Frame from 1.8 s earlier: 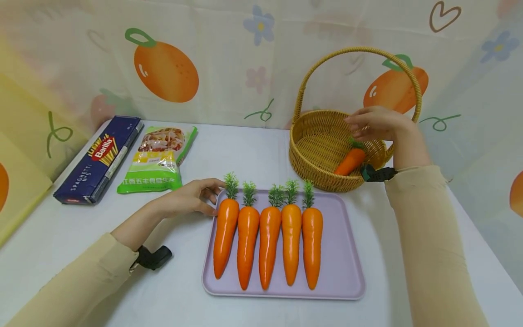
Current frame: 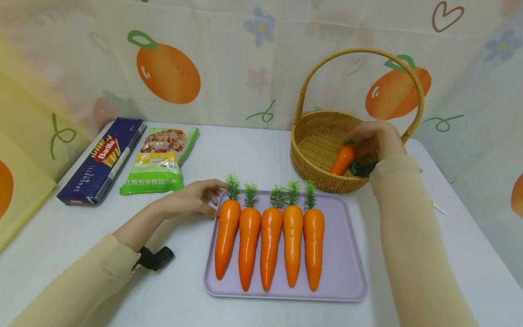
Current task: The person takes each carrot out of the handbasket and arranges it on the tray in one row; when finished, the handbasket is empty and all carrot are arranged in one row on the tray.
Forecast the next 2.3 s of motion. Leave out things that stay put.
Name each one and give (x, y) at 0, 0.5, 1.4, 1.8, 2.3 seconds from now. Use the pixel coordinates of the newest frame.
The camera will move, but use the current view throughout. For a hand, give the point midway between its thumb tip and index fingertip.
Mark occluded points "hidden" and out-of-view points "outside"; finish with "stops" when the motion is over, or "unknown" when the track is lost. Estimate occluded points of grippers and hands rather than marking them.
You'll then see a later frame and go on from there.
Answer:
orange toy carrot with green top: (343, 161) (337, 159) (332, 157) (333, 154) (336, 126)
right hand: (336, 138) (330, 144) (320, 147) (323, 141) (329, 109)

